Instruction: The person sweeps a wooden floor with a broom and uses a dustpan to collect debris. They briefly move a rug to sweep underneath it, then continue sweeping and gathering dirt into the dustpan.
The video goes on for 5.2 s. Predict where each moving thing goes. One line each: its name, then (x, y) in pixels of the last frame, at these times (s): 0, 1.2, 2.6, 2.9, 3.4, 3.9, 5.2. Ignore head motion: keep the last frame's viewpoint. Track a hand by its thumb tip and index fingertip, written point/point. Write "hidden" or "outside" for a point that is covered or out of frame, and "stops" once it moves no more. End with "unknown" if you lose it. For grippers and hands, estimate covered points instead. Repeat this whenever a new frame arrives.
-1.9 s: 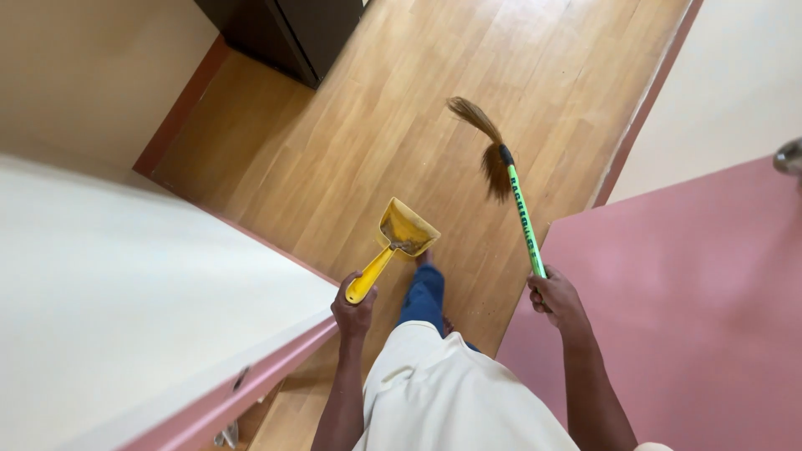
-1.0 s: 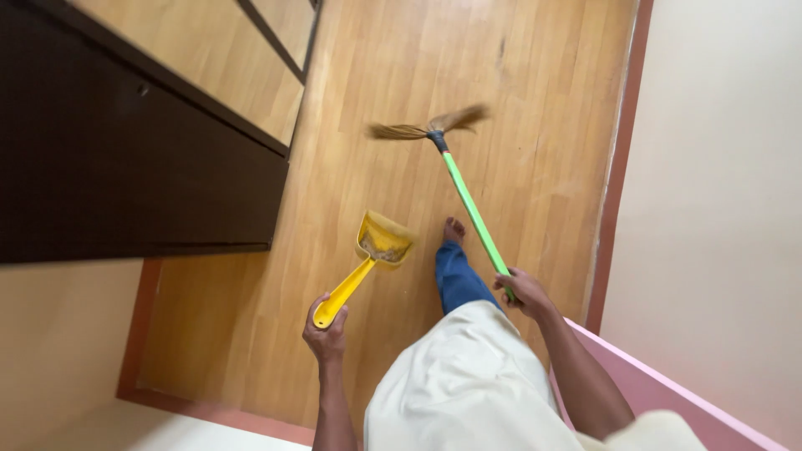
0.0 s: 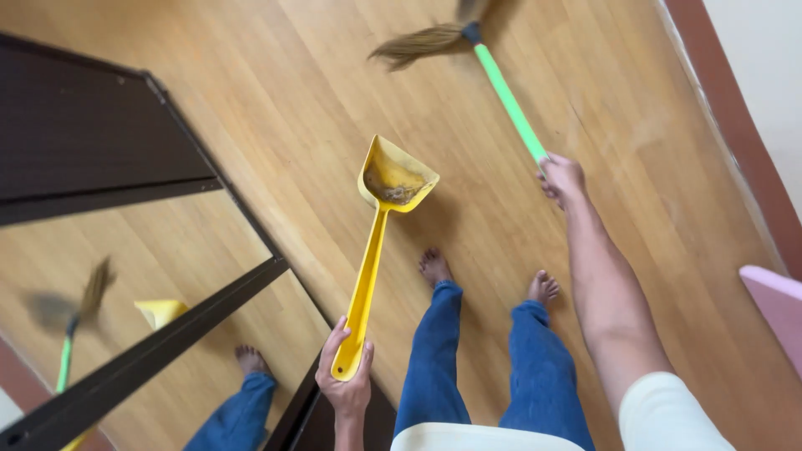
yellow long-handled dustpan: (382, 210) (627, 342) (652, 299) (617, 303) (650, 374) outside outside
grass broom with green handle: (489, 63) (772, 448) (447, 289) (535, 332) (629, 383) outside outside
left hand: (370, 344)/(349, 331) (549, 362)/(553, 338) (488, 331)/(491, 303) (462, 336)/(462, 312) (552, 399)/(560, 376) outside/(748, 449) outside
right hand: (540, 163)/(534, 159) outside (470, 387)/(474, 375) (551, 428)/(554, 424) outside outside outside

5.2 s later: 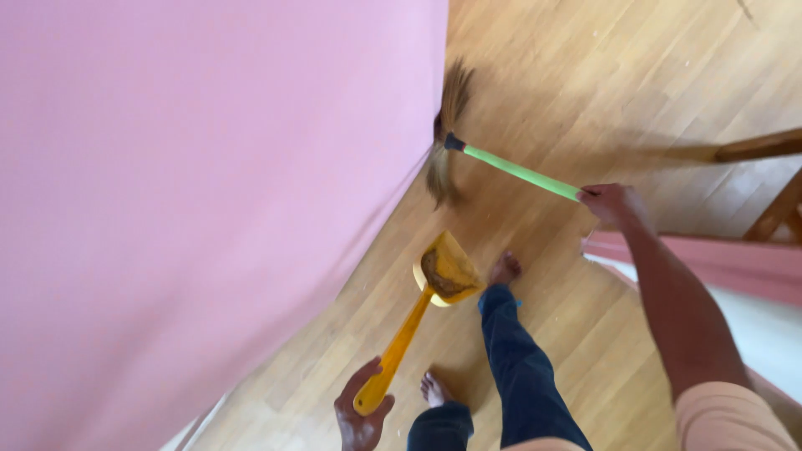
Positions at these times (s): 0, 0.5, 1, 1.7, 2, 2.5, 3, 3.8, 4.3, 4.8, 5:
yellow long-handled dustpan: (429, 292) (523, 157) (583, 68) (598, 105) (609, 94) (641, 73) outside outside outside outside outside
grass broom with green handle: (485, 157) (513, 58) outside (725, 13) outside outside (701, 186) (633, 82) (702, 91) outside outside
left hand: (390, 394)/(379, 365) (477, 237)/(471, 207) (520, 161)/(517, 124) (530, 165)/(532, 129) (535, 153)/(536, 117) (546, 104)/(543, 73) outside outside outside outside outside
right hand: (582, 192)/(584, 194) (605, 122)/(598, 130) (741, 51)/(735, 65) (789, 71)/(785, 88) outside outside (628, 261)/(624, 273) (590, 136)/(590, 132) (622, 149)/(611, 158) (683, 63)/(678, 60) (731, 77)/(719, 77)

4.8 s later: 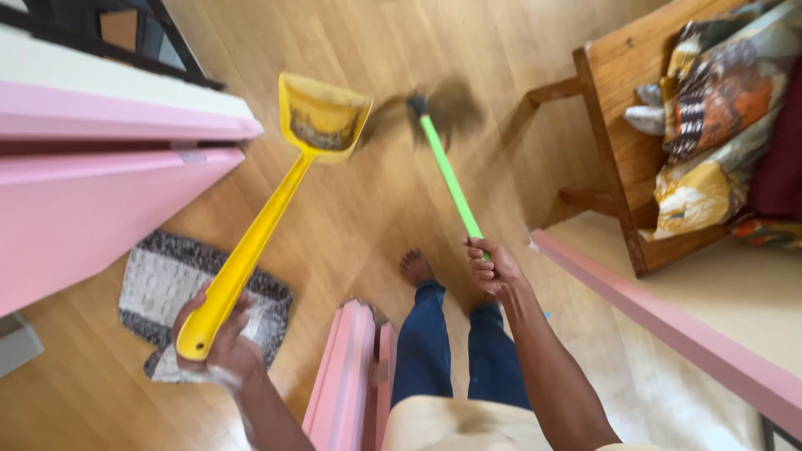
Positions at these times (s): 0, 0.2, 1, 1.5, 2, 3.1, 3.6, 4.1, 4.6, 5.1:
yellow long-handled dustpan: (306, 158) (302, 159) (335, 46) outside outside outside outside (226, 65) outside outside
grass broom with green handle: (434, 138) (485, 109) (481, 84) (478, 48) outside (396, 93) outside (250, 6) outside outside
left hand: (243, 303)/(203, 295) (249, 297)/(210, 286) (284, 176)/(243, 156) (267, 121)/(230, 97) (229, 137)/(189, 108) (151, 148)/(96, 126) (138, 224)/(86, 205) (234, 215)/(198, 194) (274, 55)/(244, 45) outside
right hand: (475, 242)/(470, 243) (515, 248)/(509, 251) (485, 112)/(488, 110) (492, 72)/(492, 74) (516, 51)/(505, 52) (546, 115)/(551, 129) outside outside outside outside

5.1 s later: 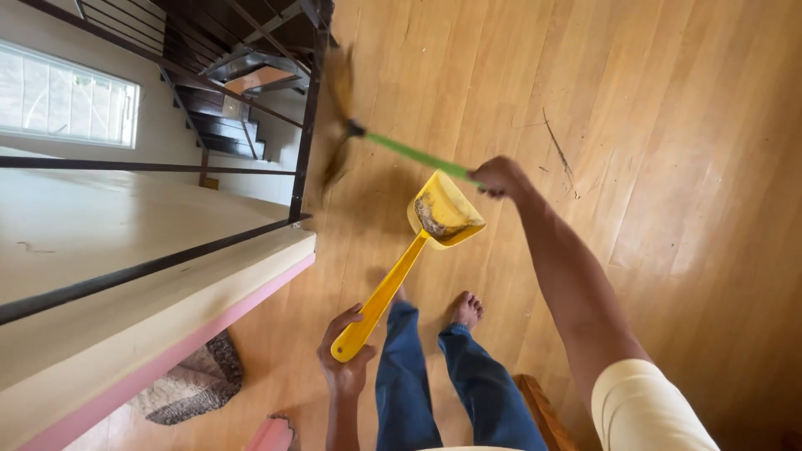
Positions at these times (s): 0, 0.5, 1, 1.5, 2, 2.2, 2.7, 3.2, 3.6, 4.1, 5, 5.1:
yellow long-handled dustpan: (422, 237) (367, 221) (389, 222) (383, 245) (355, 243) (364, 236) (390, 223) (411, 201) (471, 187) (578, 133) (564, 75) (569, 81)
grass broom with green handle: (388, 144) (407, 90) (369, 153) (335, 148) (402, 184) (444, 136) (435, 153) (559, 120) (659, 130) (628, 347) (574, 263) (575, 201)
left hand: (376, 334)/(359, 314) (349, 315)/(330, 289) (364, 314)/(362, 284) (368, 326)/(364, 295) (362, 330)/(345, 305) (368, 328)/(352, 302) (360, 322)/(351, 293) (339, 281)/(327, 254) (379, 258)/(374, 228) (482, 163)/(481, 135) (485, 99)/(496, 65) (491, 102)/(502, 67)
right hand: (473, 174)/(482, 188) (499, 210)/(492, 207) (475, 233)/(481, 240) (395, 213)/(395, 227) (497, 210)/(508, 212) (539, 192)/(553, 196) (530, 194)/(539, 197) (657, 242)/(649, 258) (711, 261)/(711, 277) (593, 436)/outside (531, 337)/(520, 348) (536, 285)/(523, 295)

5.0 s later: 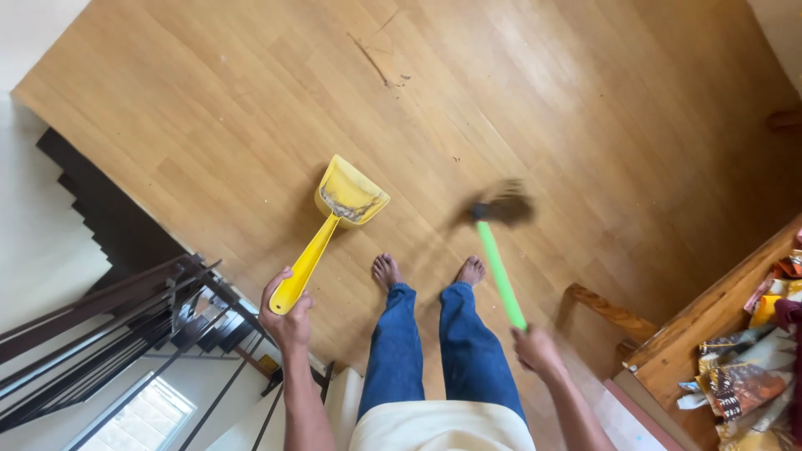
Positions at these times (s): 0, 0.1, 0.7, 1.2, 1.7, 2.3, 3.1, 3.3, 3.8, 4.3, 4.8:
yellow long-handled dustpan: (333, 218) (339, 216) (373, 213) (386, 202) (510, 153) (587, 77) (716, 59) (754, 68) outside outside outside
grass broom with green handle: (489, 242) (444, 208) (501, 236) (443, 82) (723, 201) (605, 17) (677, 279) (712, 239) (778, 193) (720, 235) (732, 227)
left hand: (310, 293)/(292, 270) (315, 290)/(297, 267) (339, 277)/(320, 260) (346, 296)/(324, 279) (441, 231)/(430, 203) (526, 137)/(530, 106) (663, 95)/(682, 67) (699, 98)/(722, 72) (763, 84)/(787, 58) (777, 69)/(801, 44) (795, 57)/outside
right hand: (515, 323)/(518, 333) (482, 289)/(483, 301) (527, 335)/(532, 348) (513, 198)/(520, 211) (750, 301)/(744, 298) (645, 134)/(635, 130) (650, 279)/(655, 275) (678, 238)/(676, 234) (702, 247)/(693, 246) (682, 237)/(682, 240) (693, 233)/(707, 241)

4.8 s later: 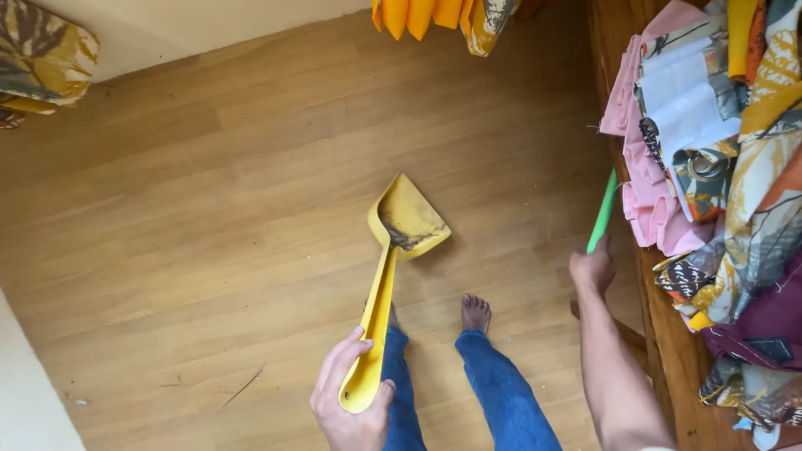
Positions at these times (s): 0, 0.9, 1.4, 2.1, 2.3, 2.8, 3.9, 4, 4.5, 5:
yellow long-handled dustpan: (390, 249) (347, 236) (275, 219) (282, 236) (290, 270) (312, 344) (261, 400) (258, 409) outside outside
grass broom with green handle: (608, 200) (515, 40) (479, 54) (395, 99) (312, 165) (454, 162) (245, 225) (201, 251) (417, 308) (273, 342)
left hand: (388, 382)/(371, 346) (332, 372)/(321, 330) (268, 359)/(263, 318) (285, 382)/(270, 343) (302, 411)/(283, 374) outside/(313, 433) outside outside outside outside
right hand: (583, 252)/(605, 232) (490, 220)/(495, 217) (459, 116)/(461, 120) (427, 204)/(430, 195) (421, 252)/(416, 235) (502, 259)/(498, 253) (338, 260)/(337, 264) (336, 271)/(333, 269) (496, 397)/(492, 389) (428, 432)/(424, 417)

